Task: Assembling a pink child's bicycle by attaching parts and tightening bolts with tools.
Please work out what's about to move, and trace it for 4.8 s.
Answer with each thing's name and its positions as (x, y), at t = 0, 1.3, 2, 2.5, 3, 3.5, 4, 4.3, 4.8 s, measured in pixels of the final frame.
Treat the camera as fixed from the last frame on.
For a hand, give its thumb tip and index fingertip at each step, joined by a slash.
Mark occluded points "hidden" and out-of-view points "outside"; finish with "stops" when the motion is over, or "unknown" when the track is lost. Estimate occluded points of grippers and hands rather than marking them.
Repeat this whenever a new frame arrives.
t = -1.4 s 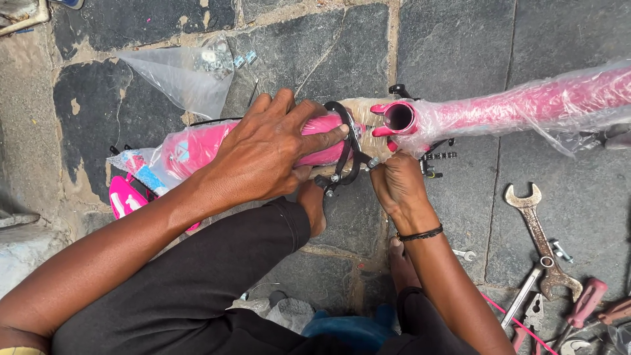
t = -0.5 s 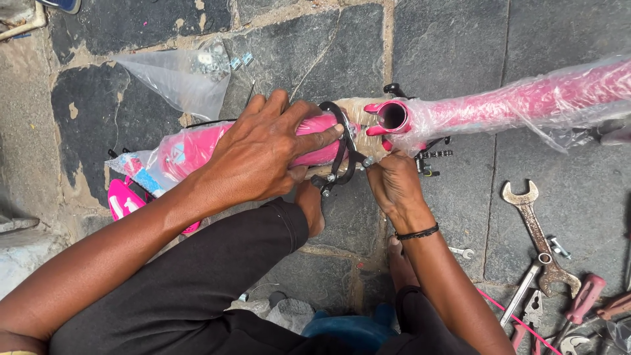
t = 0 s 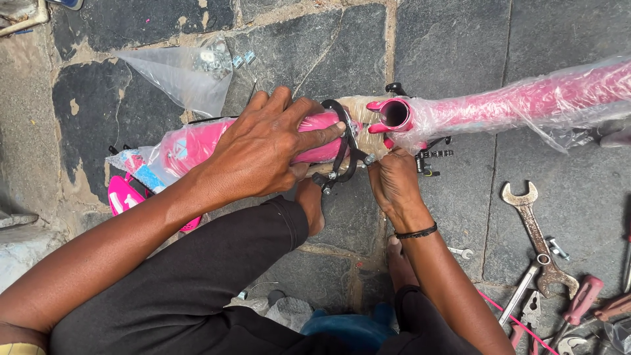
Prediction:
black brake caliper: (344, 146) (340, 150) (327, 155) (224, 294) outside outside outside outside outside
left hand: (287, 171)/(335, 135) (297, 178)/(331, 130) (336, 179)/(333, 123) (264, 333)/(247, 241) outside outside outside outside outside
right hand: (371, 147)/(370, 131) (386, 166)/(397, 170) (425, 161)/(425, 150) (471, 236)/(462, 224) outside outside outside outside outside

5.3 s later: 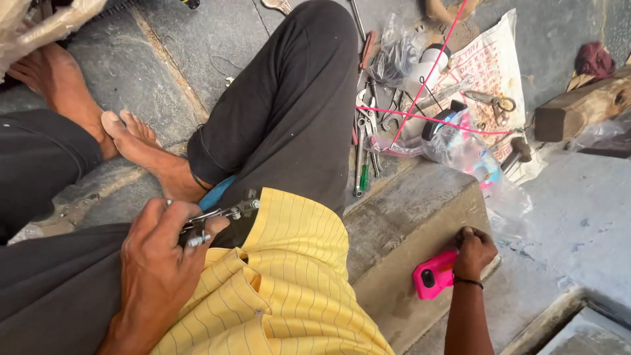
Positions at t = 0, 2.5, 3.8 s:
black brake caliper: (215, 219) (118, 182) (119, 176)
long screwdriver: (365, 59) hidden (314, 216)
left hand: (224, 228)/(203, 221) (72, 185)/(122, 199) (69, 183)/(119, 202)

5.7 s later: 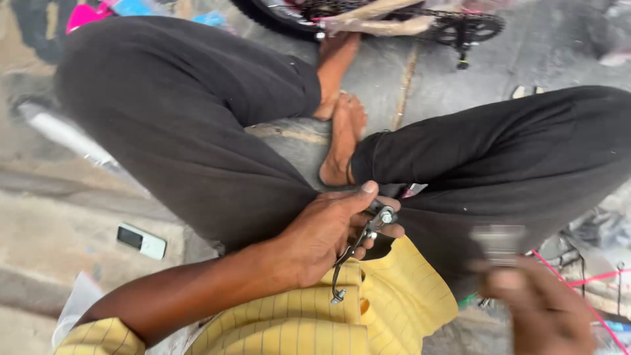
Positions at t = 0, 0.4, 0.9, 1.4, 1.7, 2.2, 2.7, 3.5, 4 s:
black brake caliper: (363, 242) (367, 254) (363, 251) (358, 251) (350, 260) (354, 251) (353, 254) (354, 254) (350, 246)
small silver spanner: (498, 247) (414, 245) (403, 226) (383, 230) (372, 233) (413, 224) (381, 223) (392, 226) (383, 238)
left hand: (376, 184)/(400, 211) (377, 195)/(399, 217) (367, 197)/(386, 221) (359, 194)/(383, 214) (355, 198)/(386, 211) (353, 196)/(386, 212) (355, 198)/(376, 222) (363, 195)/(389, 221) (361, 201)/(379, 219)
right hand: (501, 289)/(493, 281) (403, 252)/(421, 254) (391, 231)/(402, 225) (394, 222)/(405, 231) (386, 240)/(383, 221) (445, 221)/(439, 212) (408, 220)/(395, 212) (418, 224)/(415, 212) (396, 241)/(408, 235)

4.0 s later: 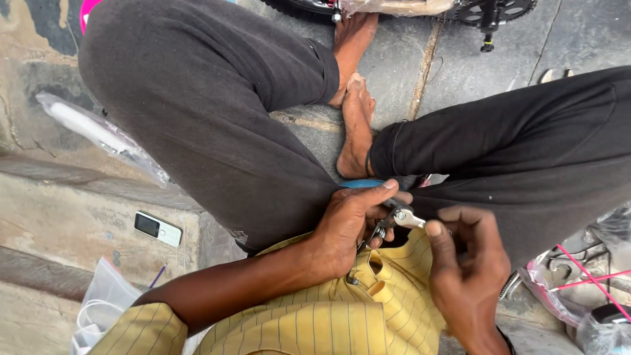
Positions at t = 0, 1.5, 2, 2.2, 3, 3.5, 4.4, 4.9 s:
black brake caliper: (378, 230) (382, 202) (386, 190) (392, 185) (378, 188) (433, 209) (419, 212) (405, 213)
small silver spanner: (414, 221) (430, 234) (450, 224) (413, 262) (479, 202) (497, 211) (450, 201) (437, 204)
left hand: (390, 184)/(406, 202) (377, 211)/(386, 211) (376, 194)/(387, 198) (381, 189)/(393, 189) (339, 142)/(379, 157) (453, 251)/(473, 168) (414, 193)/(449, 179) (394, 172)/(429, 194)
right hand: (428, 224)/(440, 217) (432, 233)/(412, 202) (449, 220)/(439, 184) (441, 226)/(429, 196) (464, 225)/(448, 196) (455, 225)/(471, 192) (441, 200)/(452, 188) (432, 217)/(440, 200)

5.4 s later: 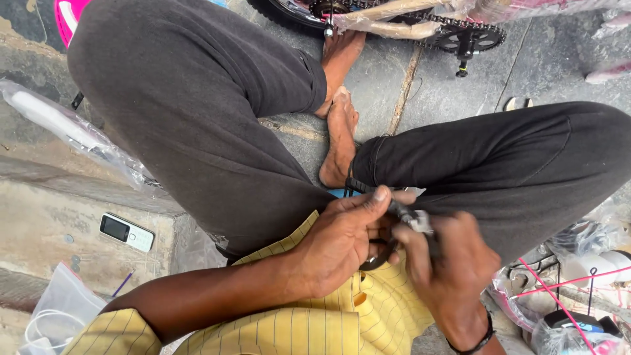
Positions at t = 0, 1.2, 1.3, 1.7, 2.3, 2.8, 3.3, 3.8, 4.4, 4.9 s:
black brake caliper: (385, 227) (385, 234) (386, 232) (385, 227) (382, 236) (384, 228) (381, 234) (392, 213) (392, 189) (434, 108)
small silver spanner: (420, 224) (413, 219) (416, 216) (412, 227) (408, 226) (414, 227) (410, 226) (480, 115) hidden hidden
pink child's bicycle: (446, 17) (446, 17) (446, 17) (446, 17) (446, 17) (446, 17) (446, 17) (446, 17) (446, 17) outside
left hand: (381, 191)/(415, 201) (379, 187)/(412, 208) (378, 187)/(414, 206) (377, 193)/(410, 208) (387, 188)/(415, 222) (387, 189)/(411, 211) (394, 193)/(412, 220) (400, 227)/(399, 218) (385, 184)/(378, 181) (402, 6)/outside
right hand: (408, 222)/(427, 226) (465, 227)/(423, 198) (465, 226)/(430, 200) (432, 245)/(435, 233) (445, 231)/(425, 211) (423, 233)/(429, 231) (427, 228)/(429, 214) (493, 124)/(499, 123) (387, 202)/(396, 174) (450, 112)/(457, 106)

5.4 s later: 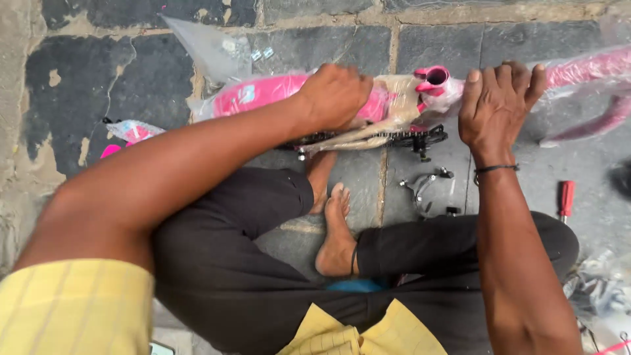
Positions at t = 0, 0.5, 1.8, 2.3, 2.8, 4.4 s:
pink child's bicycle: (424, 101) (424, 93) (422, 106) (414, 100) (413, 104) (434, 113)
left hand: (361, 123)/(353, 84) (346, 119)/(339, 69) (349, 132)/(343, 70) (341, 123)/(360, 79) (346, 112)/(317, 60) (360, 124)/(337, 72)
right hand: (480, 82)/(479, 91) (475, 80)/(472, 88) (351, 138)/(378, 100) (348, 158)/(378, 107) (587, 343)/(584, 340) outside

